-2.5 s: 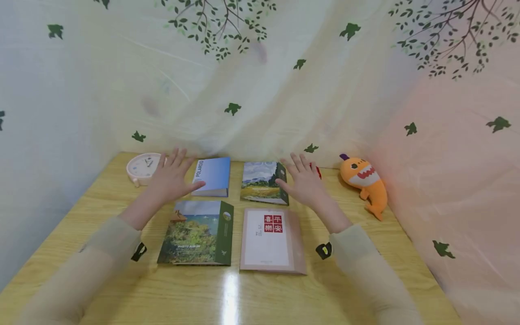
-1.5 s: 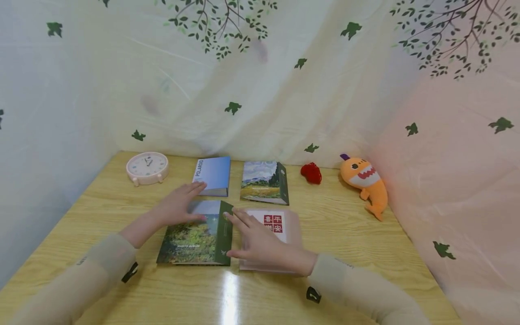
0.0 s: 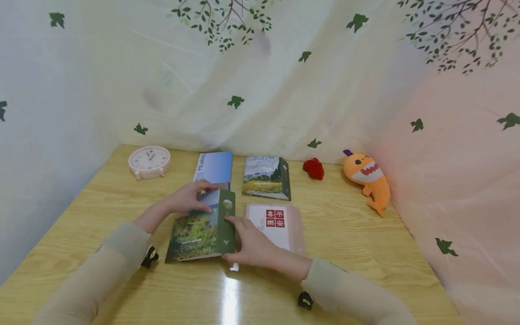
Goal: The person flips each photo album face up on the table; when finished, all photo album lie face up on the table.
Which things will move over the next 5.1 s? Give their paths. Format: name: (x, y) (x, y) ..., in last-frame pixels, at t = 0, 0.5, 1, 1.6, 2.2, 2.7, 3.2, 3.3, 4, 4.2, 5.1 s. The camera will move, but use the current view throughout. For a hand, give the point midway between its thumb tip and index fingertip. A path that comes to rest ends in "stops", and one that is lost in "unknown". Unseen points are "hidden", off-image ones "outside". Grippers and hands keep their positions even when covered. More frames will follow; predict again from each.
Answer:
green photo album with coastal garden painting: (203, 226) (210, 219) (219, 208) (213, 204) (205, 206) (200, 206) (200, 208) (200, 209) (201, 222) (200, 223) (199, 228)
left hand: (218, 199) (219, 187) (217, 173) (211, 170) (205, 172) (194, 168) (191, 174) (192, 176) (193, 195) (193, 197) (194, 202)
right hand: (225, 235) (226, 226) (225, 219) (214, 219) (207, 220) (213, 211) (218, 210) (219, 210) (222, 218) (222, 220) (223, 228)

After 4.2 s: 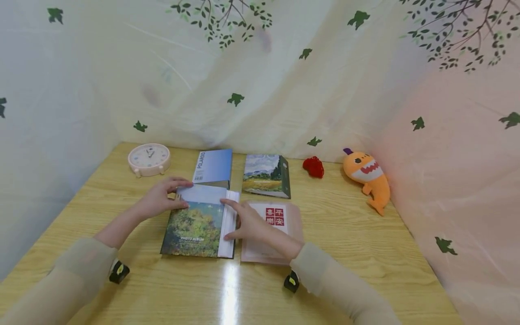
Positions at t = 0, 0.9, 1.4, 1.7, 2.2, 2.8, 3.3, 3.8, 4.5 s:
left hand: (193, 195) (193, 200) (193, 201) (199, 188) (206, 170) (210, 169) (211, 174) (211, 175) (210, 171)
right hand: (222, 218) (222, 226) (223, 224) (227, 212) (232, 186) (231, 175) (229, 175) (227, 172) (225, 165)

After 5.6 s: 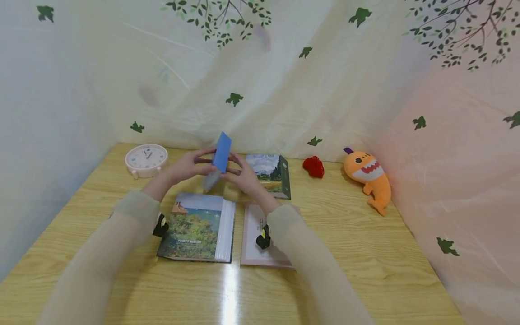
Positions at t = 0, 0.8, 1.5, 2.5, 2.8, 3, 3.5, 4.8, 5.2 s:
blue Polaroid photo album: (219, 162) (226, 149) (227, 144) (233, 152) (232, 153) (232, 154) (229, 156) (218, 161) (213, 166)
left hand: (217, 158) (222, 145) (221, 147) (220, 156) (219, 155) (219, 155) (214, 156) (201, 162) (199, 165)
right hand: (227, 162) (232, 155) (235, 152) (242, 154) (243, 155) (244, 156) (244, 157) (236, 168) (229, 174)

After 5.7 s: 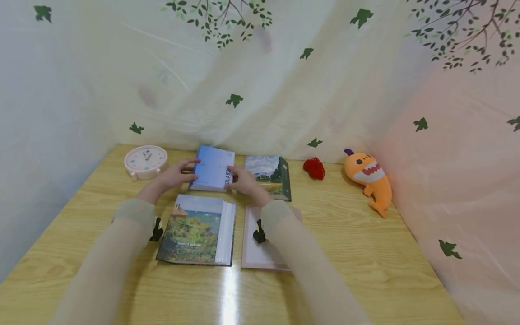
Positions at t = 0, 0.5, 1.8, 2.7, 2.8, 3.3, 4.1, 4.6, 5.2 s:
photo album with wheat field and cypress painting: (268, 176) (268, 176) (268, 176) (268, 178) (267, 177) (267, 175) (266, 170) (264, 170) (257, 166)
left hand: (200, 167) (201, 169) (256, 167) (262, 184) (261, 185) (259, 186) (262, 178) (265, 172) (264, 163)
right hand: (226, 175) (225, 177) (284, 177) (283, 186) (284, 186) (286, 182) (284, 172) (281, 170) (273, 163)

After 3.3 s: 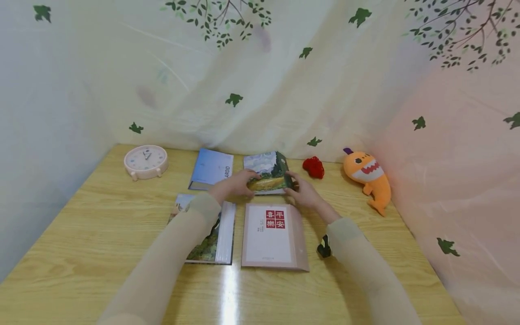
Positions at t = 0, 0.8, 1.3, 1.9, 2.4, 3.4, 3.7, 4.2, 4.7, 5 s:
photo album with wheat field and cypress painting: (267, 173) (267, 168) (265, 168) (260, 164) (248, 160) (251, 152) (255, 152) (260, 155) (262, 161) (265, 161)
left hand: (259, 185) (262, 178) (264, 171) (263, 162) (252, 154) (250, 146) (249, 144) (250, 147) (252, 152) (251, 157)
right hand: (285, 181) (284, 171) (281, 169) (273, 162) (255, 164) (256, 160) (259, 159) (268, 159) (276, 161) (280, 162)

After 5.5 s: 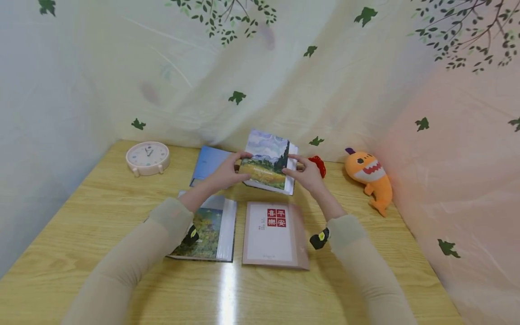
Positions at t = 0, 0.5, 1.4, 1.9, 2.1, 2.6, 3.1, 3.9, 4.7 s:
photo album with wheat field and cypress painting: (269, 162) (269, 163) (267, 171) stops
left hand: (254, 165) (255, 165) (254, 175) (255, 175) (255, 175) (254, 174) (255, 173) (272, 217) (274, 243)
right hand: (285, 162) (285, 167) (282, 176) (278, 178) (277, 177) (278, 177) (288, 175) (294, 200) (296, 216)

